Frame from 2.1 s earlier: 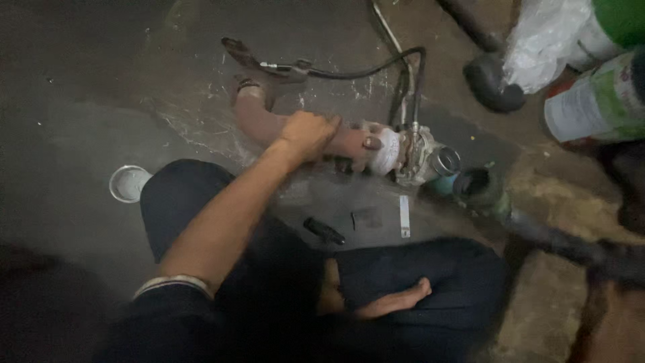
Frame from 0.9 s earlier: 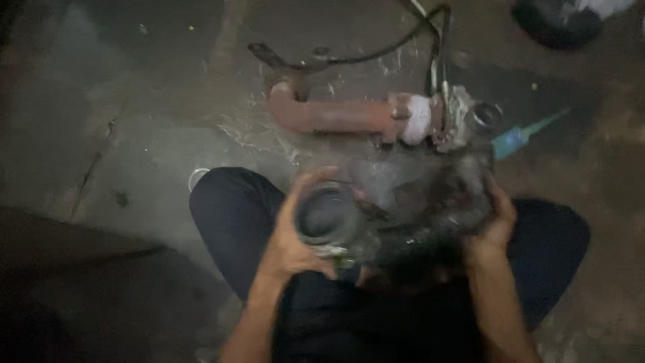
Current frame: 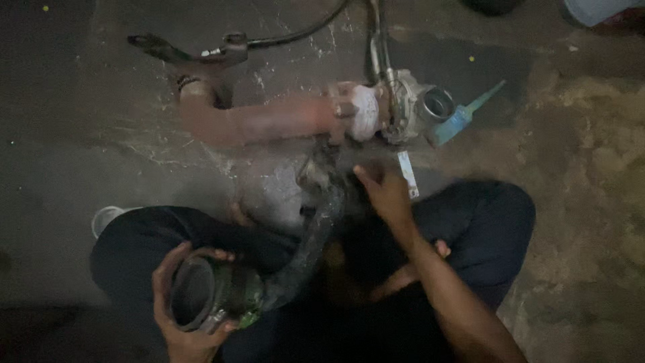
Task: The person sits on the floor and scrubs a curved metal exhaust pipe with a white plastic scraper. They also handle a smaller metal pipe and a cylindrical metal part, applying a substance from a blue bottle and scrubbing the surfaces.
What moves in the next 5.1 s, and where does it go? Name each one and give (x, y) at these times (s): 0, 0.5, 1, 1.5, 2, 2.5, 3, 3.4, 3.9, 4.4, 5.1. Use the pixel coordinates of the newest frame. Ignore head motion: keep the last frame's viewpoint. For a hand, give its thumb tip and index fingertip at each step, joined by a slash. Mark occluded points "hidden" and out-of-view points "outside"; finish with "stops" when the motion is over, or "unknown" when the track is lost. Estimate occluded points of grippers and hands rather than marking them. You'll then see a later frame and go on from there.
rusty exhaust pipe with turbocharger and hoses: (307, 116) (313, 108) (308, 60) (261, 109) stops
curved gray metal pipe with green coupling: (310, 247) (320, 226) (330, 236) (317, 218) (316, 247) (322, 245) (306, 243) (296, 244) (294, 247) (291, 249) (284, 256)
flat white scraper: (407, 173) (407, 173) (407, 173) (407, 173) (404, 165) (371, 258) (325, 229) (305, 230) (306, 243) (298, 263) (252, 325)
left hand: (237, 307)/(189, 241) (225, 312)/(200, 244) (218, 307)/(219, 241) (263, 288)/(217, 230) (266, 278)/(223, 235) (265, 268)/(226, 214) (260, 264)/(217, 213) (258, 254)/(212, 209) (260, 256)/(214, 209) (261, 259)/(214, 209) (263, 263)/(216, 212)
right hand: (360, 167)/(376, 162) (380, 110)/(374, 109) (367, 34)/(362, 42) (409, 159)/(415, 152) (423, 161)/(435, 153) (409, 208)/(404, 187) (380, 197)/(376, 196) (369, 199)/(374, 201) (376, 200)/(396, 191) (373, 212)/(397, 237) (341, 245)/(348, 229)

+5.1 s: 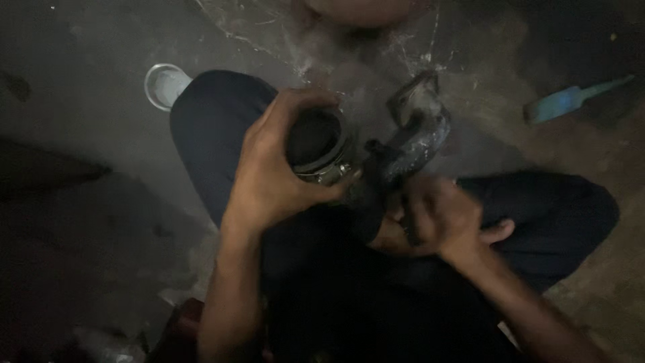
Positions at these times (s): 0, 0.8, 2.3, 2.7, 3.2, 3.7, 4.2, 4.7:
curved gray metal pipe with green coupling: (388, 171) (373, 183) (376, 199) (379, 203) (379, 205) (384, 210) stops
flat white scraper: (409, 214) (446, 156) (439, 163) (438, 164) (422, 161) (405, 153) (405, 152) (399, 146)
left hand: (354, 174)/(332, 98) (434, 277)/(471, 248) (440, 355)/(453, 330) (434, 349)/(444, 326) (449, 361)/(445, 326) (445, 351)/(453, 332) (439, 350)/(450, 332) outside/(456, 339)
right hand: (409, 190)/(420, 177) (444, 160)/(450, 165) (429, 168)/(426, 183) (421, 168)/(420, 186) (406, 168)/(407, 181) (394, 166)/(398, 169) (400, 170)/(404, 171) (396, 177)/(403, 177)

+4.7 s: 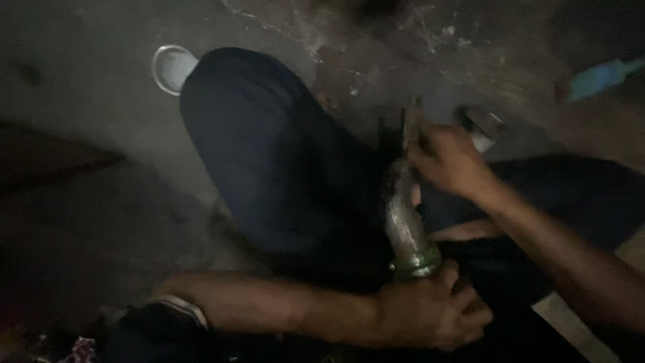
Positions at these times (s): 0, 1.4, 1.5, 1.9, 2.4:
curved gray metal pipe with green coupling: (399, 190) (494, 32) (496, 18) outside hidden
flat white scraper: (411, 126) (609, 147) (599, 139) (512, 113) (501, 84)
left hand: (459, 345)/(472, 320) (392, 102)/(412, 116) (381, 82)/(411, 95) (280, 59)/outside (251, 95)/(182, 67)
right hand: (408, 158)/(415, 159) (599, 147)/(588, 149) (585, 136)/(575, 139) (509, 112)/(500, 116) (479, 75)/(487, 83)

